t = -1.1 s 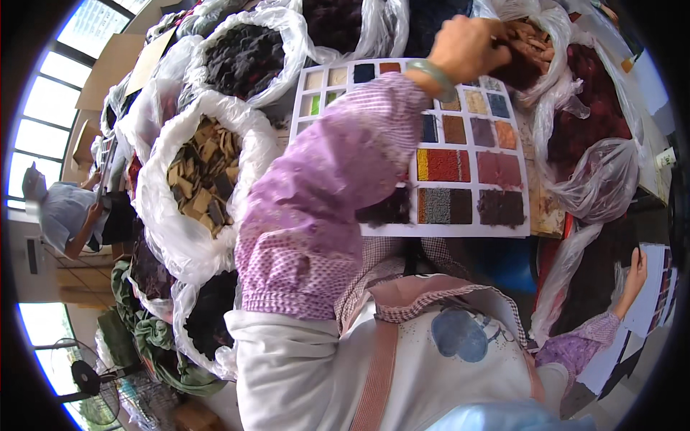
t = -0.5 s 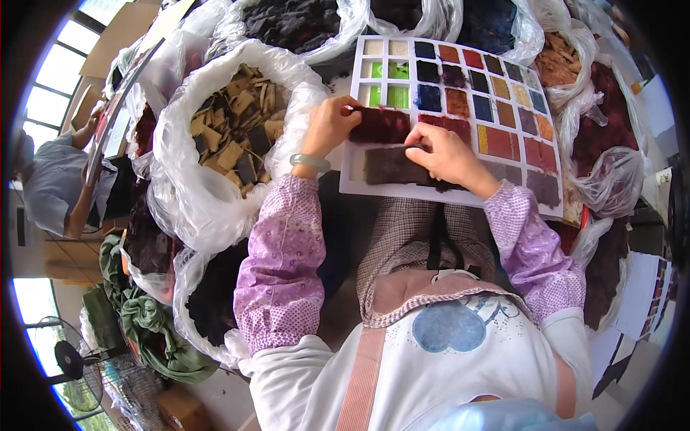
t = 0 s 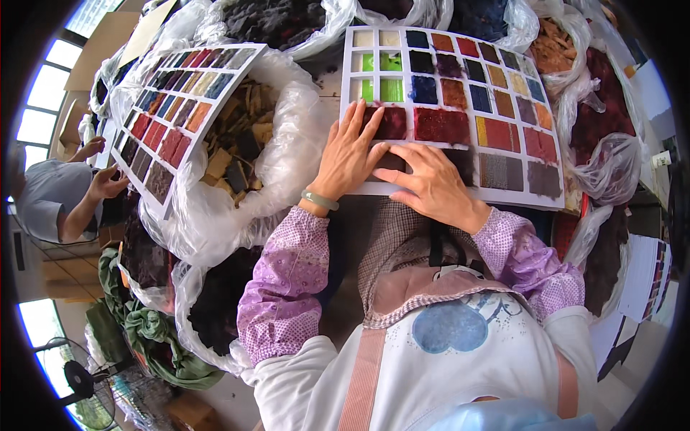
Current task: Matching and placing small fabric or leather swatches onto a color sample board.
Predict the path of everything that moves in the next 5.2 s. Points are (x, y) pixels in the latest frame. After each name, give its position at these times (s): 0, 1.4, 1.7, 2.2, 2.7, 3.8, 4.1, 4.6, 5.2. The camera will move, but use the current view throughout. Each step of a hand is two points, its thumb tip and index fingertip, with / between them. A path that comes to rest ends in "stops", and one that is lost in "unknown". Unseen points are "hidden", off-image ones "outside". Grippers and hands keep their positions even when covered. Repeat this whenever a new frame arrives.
small blue fabric swatch: hidden hidden hidden (381, 42) (367, 91) stops
small orange fabric swatch: hidden hidden hidden (501, 43) hidden (395, 95) (399, 96) (395, 100) (394, 103)
left hand: (386, 149)/(380, 111) (486, 2)/outside (490, 5)/outside (380, 46)/(384, 35) (348, 93)/(359, 88) (367, 114)/(362, 79) (381, 118)/(378, 83) (363, 125)/(363, 89) (367, 128)/(383, 100)
right hand: (396, 192)/(386, 172) (550, 44)/(551, 41) (557, 55)/(557, 47) (512, 41)/(510, 31) (394, 105)/(394, 103) (398, 92)/(395, 85) (397, 90)/(392, 81) (390, 97)/(368, 82) (387, 101)/(372, 88)

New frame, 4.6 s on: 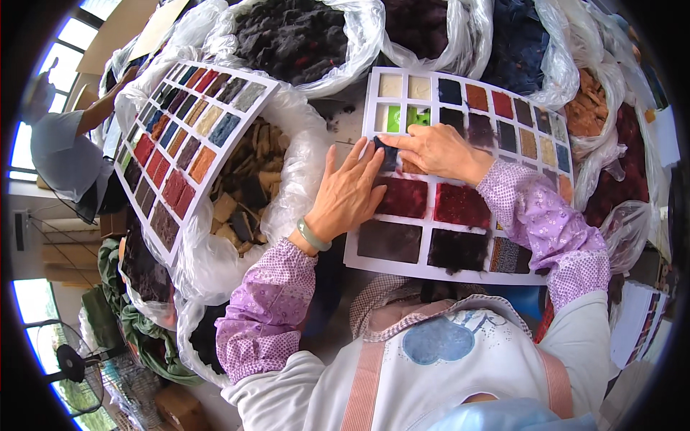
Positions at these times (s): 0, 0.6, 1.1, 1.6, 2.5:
small dark purple fabric swatch: hidden hidden hidden (448, 27) (420, 123)
left hand: (374, 186)/(379, 147) (379, 190)/(400, 161) (293, 58)/(300, 52) (286, 45)/(285, 33) (384, 119)/(389, 106)
right hand: (408, 156)/(386, 136) (404, 159)/(389, 140) (439, 49)/(438, 39) (450, 32)/(450, 22) (424, 123)/(421, 109)

